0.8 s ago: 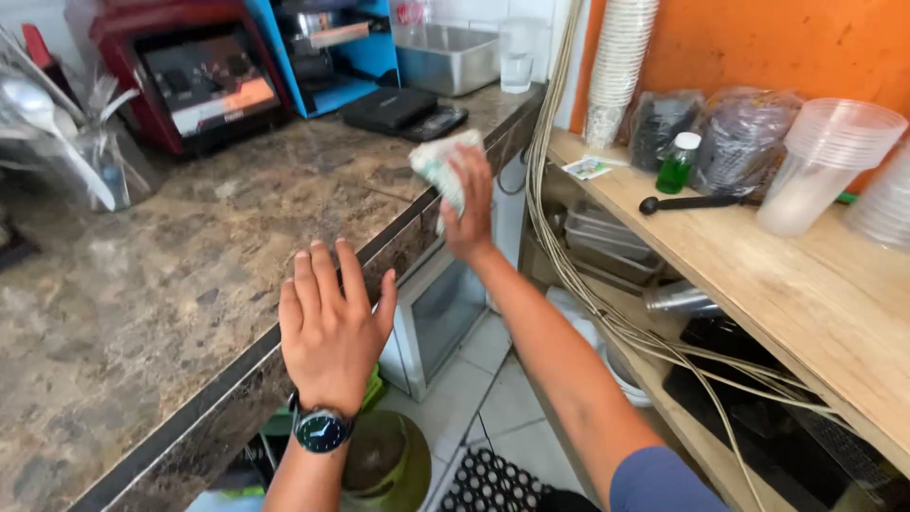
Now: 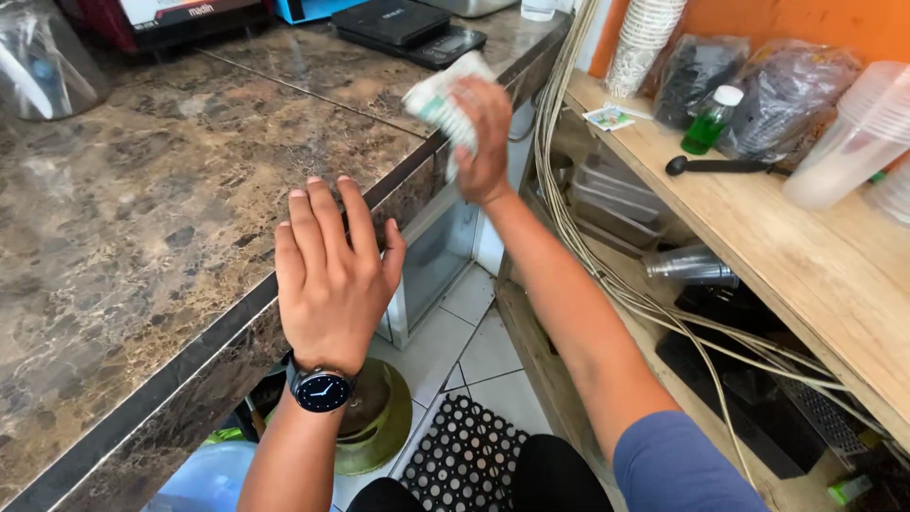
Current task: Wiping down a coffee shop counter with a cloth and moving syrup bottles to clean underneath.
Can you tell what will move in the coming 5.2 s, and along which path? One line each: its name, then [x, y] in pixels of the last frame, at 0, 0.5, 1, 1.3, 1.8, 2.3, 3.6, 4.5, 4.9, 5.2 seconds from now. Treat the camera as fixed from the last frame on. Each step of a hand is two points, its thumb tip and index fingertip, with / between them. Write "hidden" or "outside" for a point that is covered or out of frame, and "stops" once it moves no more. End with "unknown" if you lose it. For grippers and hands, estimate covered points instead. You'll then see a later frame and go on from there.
white checkered cloth: [449, 100] [381, 163] [461, 113] [389, 164] [399, 183] [399, 183] [409, 180] [395, 168] [440, 134] [442, 127]
left hand: [381, 217]/[334, 177] [399, 225]/[336, 187] [407, 224]/[346, 190] [419, 234]/[397, 177] [394, 226]/[371, 193] [382, 232]/[374, 191] [417, 199]/[394, 146] [426, 203]/[377, 140] [464, 177]/[441, 103] [466, 168]/[440, 99]
right hand: [459, 142]/[447, 92] [377, 229]/[369, 169] [456, 148]/[454, 101] [390, 247]/[378, 154] [552, 188]/[561, 117] [628, 230]/[664, 148] [554, 264]/[582, 231] [565, 321]/[564, 321] [565, 301]/[562, 303] [567, 296]/[565, 298]

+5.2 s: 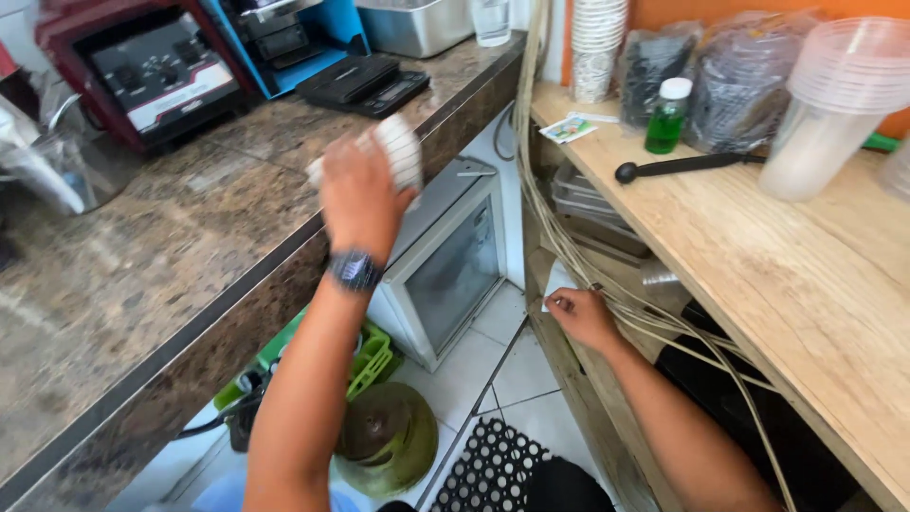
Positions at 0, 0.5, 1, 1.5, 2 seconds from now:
white checkered cloth: [375, 158] [390, 136] [355, 166] [342, 186] [387, 148]
left hand: [410, 193]/[366, 132] [429, 171]/[382, 108] [397, 209]/[340, 138] [390, 221]/[313, 157] [387, 157]/[364, 124]

